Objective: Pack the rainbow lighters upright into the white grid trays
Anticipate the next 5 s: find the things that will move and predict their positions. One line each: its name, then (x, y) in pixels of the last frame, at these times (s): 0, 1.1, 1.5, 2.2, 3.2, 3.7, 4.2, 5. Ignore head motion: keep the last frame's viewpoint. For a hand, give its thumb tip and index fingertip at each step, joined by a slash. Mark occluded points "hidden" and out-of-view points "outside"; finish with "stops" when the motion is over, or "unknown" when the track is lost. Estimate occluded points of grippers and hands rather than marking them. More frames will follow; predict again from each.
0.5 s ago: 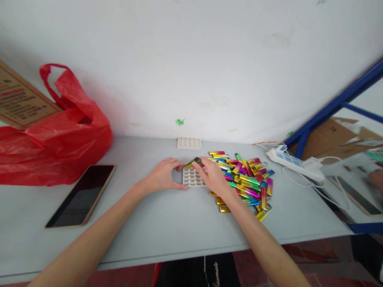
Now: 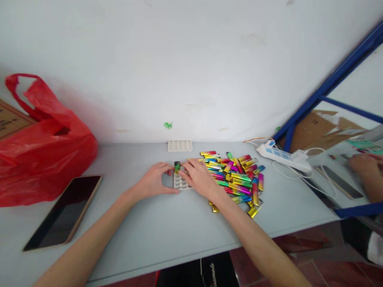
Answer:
magenta-gold lighter: hidden (213, 162) (206, 165) (203, 170) (198, 176) (191, 169) (183, 171) (177, 170)
right hand: (180, 171)/(181, 167) (209, 166)/(212, 167) (199, 168)/(199, 164) (194, 166)/(197, 178) (195, 163)/(200, 184) (186, 171)/(185, 169) (180, 170)/(182, 172) (219, 173)/(217, 173)

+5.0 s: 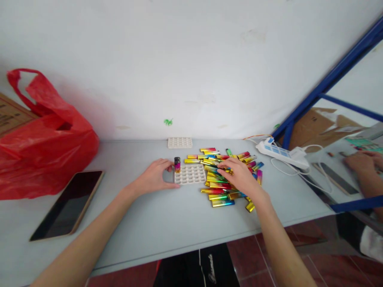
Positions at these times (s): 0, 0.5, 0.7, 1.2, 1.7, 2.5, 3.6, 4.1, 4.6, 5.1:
white grid tray: (190, 174) (190, 174) (190, 174) (188, 176) (186, 176) (184, 177) (183, 179) (190, 173) stops
blue-gold lighter: hidden (223, 168) (220, 156) (191, 161) (196, 165) (194, 167) (179, 169) stops
right hand: (218, 169)/(217, 169) (219, 171)/(219, 168) (215, 157)/(217, 155) (192, 149)/(189, 152) (185, 161)/(196, 173) (185, 167)/(191, 173) (174, 172)/(181, 170) (218, 184)/(216, 186) (255, 208)/(249, 197) (258, 208)/(252, 202)

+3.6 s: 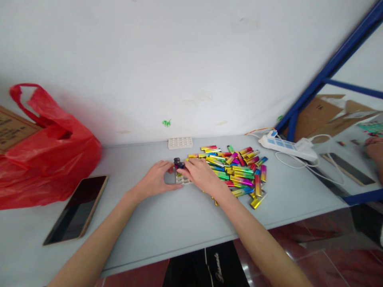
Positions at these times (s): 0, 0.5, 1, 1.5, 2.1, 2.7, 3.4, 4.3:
white grid tray: (185, 179) (192, 173) (192, 172) (191, 173) (192, 174) (188, 175) (188, 176) (184, 180)
silver-gold lighter: (259, 200) (258, 199) (258, 198) (260, 197) (197, 154) (195, 162) (189, 160) (180, 175)
right hand: (175, 173)/(182, 170) (220, 182)/(218, 184) (260, 205)/(253, 193) (264, 204)/(257, 198) (191, 143)/(189, 150) (193, 155)/(197, 169) (189, 151)/(185, 168) (177, 176)/(180, 174)

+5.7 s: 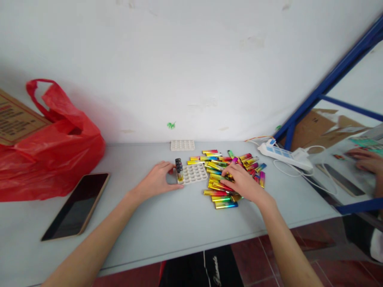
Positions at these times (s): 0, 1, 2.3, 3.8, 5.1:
white grid tray: (193, 174) (189, 176) (186, 179) (192, 178) (191, 180)
green-gold lighter: (227, 177) (199, 166) (188, 170) (176, 180) (176, 180)
red-gold lighter: (210, 151) (210, 151) (210, 151) (211, 151) (202, 159)
right hand: (222, 179)/(222, 178) (188, 161)/(197, 174) (184, 170)/(189, 177) (213, 152)/(210, 151) (192, 154)/(202, 167)

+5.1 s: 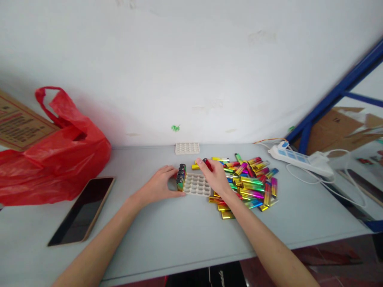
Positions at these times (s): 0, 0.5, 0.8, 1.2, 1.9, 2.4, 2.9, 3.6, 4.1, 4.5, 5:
red-gold lighter: (208, 164) (211, 166) (209, 168) (201, 166) (191, 171) stops
blue-gold lighter: (220, 159) (220, 159) (220, 159) (220, 159) (220, 159) (219, 159) (216, 151) (210, 167) (209, 168) (206, 167) (196, 172)
right hand: (196, 159)/(207, 173) (199, 162)/(204, 175) (198, 165)/(204, 177) (195, 165)/(198, 174) (191, 175)/(191, 172) (217, 163)/(216, 162) (217, 151)/(217, 151) (199, 162)/(208, 175) (197, 163)/(203, 175) (197, 164)/(201, 172) (192, 170)/(201, 180)

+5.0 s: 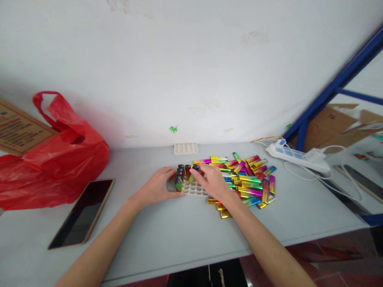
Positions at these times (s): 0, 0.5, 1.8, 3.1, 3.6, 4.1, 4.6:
red-gold lighter: hidden hidden (211, 159) (203, 173) (198, 164) (190, 175) (186, 177)
right hand: (189, 170)/(199, 180) (183, 178)/(191, 181) (206, 158)/(207, 162) (201, 162)/(205, 182) (197, 163)/(195, 173) (187, 174)/(190, 179) (181, 181)/(188, 180)

